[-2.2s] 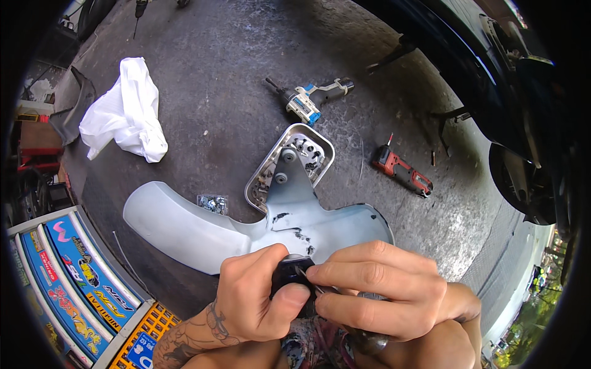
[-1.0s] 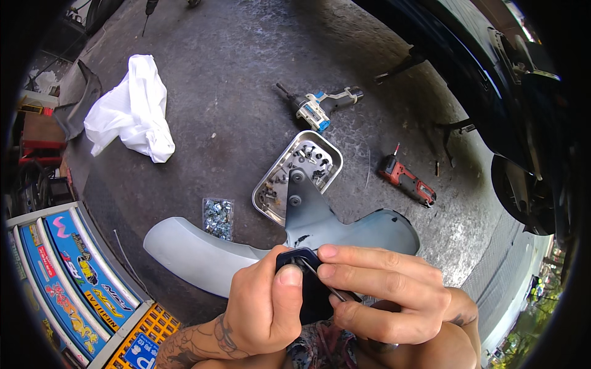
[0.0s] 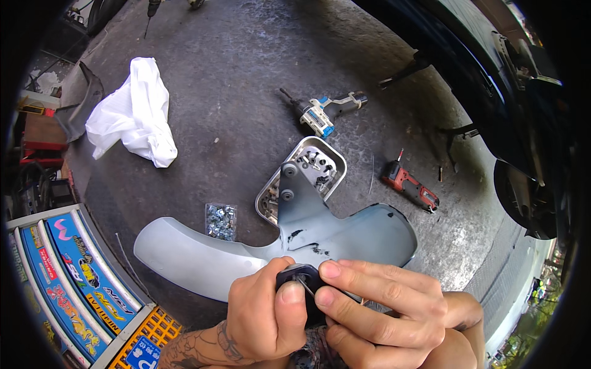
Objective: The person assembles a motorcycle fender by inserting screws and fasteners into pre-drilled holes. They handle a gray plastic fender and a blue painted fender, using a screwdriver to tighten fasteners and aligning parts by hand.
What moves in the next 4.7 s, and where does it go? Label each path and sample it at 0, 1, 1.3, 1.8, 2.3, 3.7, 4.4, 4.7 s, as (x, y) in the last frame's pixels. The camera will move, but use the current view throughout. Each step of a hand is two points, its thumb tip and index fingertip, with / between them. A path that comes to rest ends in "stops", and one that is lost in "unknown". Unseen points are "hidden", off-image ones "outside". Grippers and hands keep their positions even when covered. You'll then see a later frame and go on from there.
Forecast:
gray and blue motorcycle fender: (291, 251) (275, 241) (272, 241) (272, 236) (273, 238) (287, 245) (275, 246) (259, 252)
dark-handled flat screwdriver: (323, 307) (321, 303) (321, 309) (327, 307) (360, 329) (355, 313) (374, 297) (366, 272)
left hand: (304, 287)/(295, 261) (287, 286)/(278, 255) (295, 287)/(273, 258) (298, 284)/(271, 260) (296, 272)/(272, 259) (289, 292)/(274, 268) (316, 284)/(277, 273) (323, 272)/(285, 253)
right hand: (331, 309)/(346, 318) (309, 299)/(317, 299) (306, 299)/(314, 300) (316, 305)/(318, 307) (306, 292)/(307, 292) (316, 345)/(323, 322) (351, 299)/(324, 298) (348, 281)/(322, 279)

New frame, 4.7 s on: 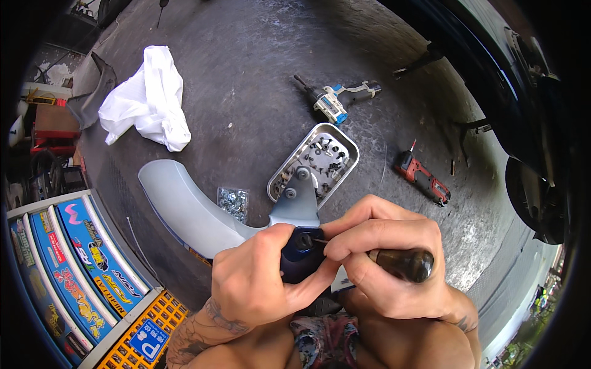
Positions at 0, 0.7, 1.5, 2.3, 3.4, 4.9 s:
gray and blue motorcycle fender: (268, 231) (251, 238) (243, 235) (326, 252) (330, 260) (317, 290)
dark-handled flat screwdriver: (374, 255) (352, 257) (346, 252) (363, 281) hidden (367, 305)
left hand: (332, 254)/(294, 232) (325, 255)/(293, 233) (308, 245)/(282, 226) (327, 273)/(308, 277) (340, 275)/(325, 278) (316, 317)/(299, 318)
right hand: (355, 263)/(330, 259) (332, 258)/(313, 249) (324, 258)/(311, 240) (370, 304)/(365, 290) (356, 284)/(367, 283) (353, 309)/(343, 303)

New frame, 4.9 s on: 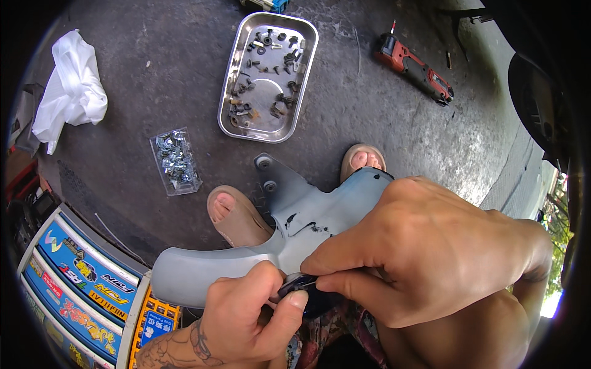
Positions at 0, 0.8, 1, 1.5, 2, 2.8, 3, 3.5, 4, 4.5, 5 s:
gray and blue motorcycle fender: (288, 251) (283, 242) (284, 236) (287, 221) (289, 222) (277, 258) (281, 228) (153, 276) (321, 318) (322, 306) (303, 347)
dark-handled flat screwdriver: (369, 272) hidden hidden hidden hidden (373, 190) (407, 216) hidden (212, 183) (218, 224) (210, 171)
left hand: (293, 295)/(268, 301) (294, 278)/(282, 280) (303, 270)/(283, 275) (309, 273)/(288, 252) (291, 243)/(268, 251) (276, 252)/(266, 229) (279, 241)/(275, 235) unknown
right hand: (346, 283)/(328, 273) (350, 272)/(347, 263) (333, 266)/(335, 255) (313, 271)/(324, 268) (358, 264)/(350, 259) (356, 195)/(339, 190) (354, 203)/(338, 189) unknown

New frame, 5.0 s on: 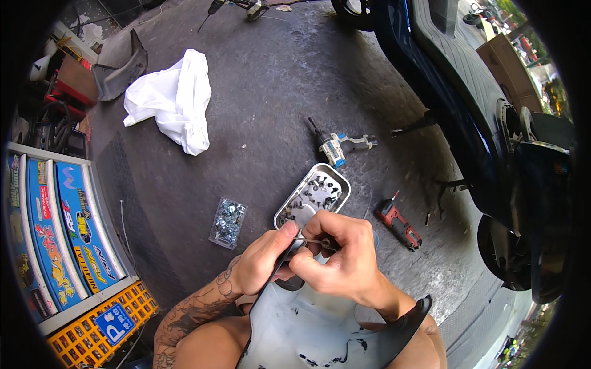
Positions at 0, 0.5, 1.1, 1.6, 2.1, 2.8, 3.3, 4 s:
gray and blue motorcycle fender: (319, 318) (318, 309) (341, 295) (342, 294) (335, 290) (328, 288) (314, 218) (283, 185)
dark-handled flat screwdriver: (325, 244) (330, 247) (382, 223) (356, 237) (345, 235) (345, 242) (421, 218) (380, 187)
left hand: (287, 217)/(295, 268) (283, 229)/(301, 253) (315, 248)/(325, 223) (324, 253)/(325, 234) (322, 252)/(323, 234) (313, 257)/(319, 228) (323, 232)/(304, 199) (371, 275)/(372, 238)
right hand: (304, 253)/(315, 248) (307, 253)/(304, 243) (364, 221)/(356, 213) (326, 256)/(312, 228) (317, 250)/(309, 230) (323, 257)/(308, 211) (424, 207)/(402, 190) (363, 191)/(360, 176)

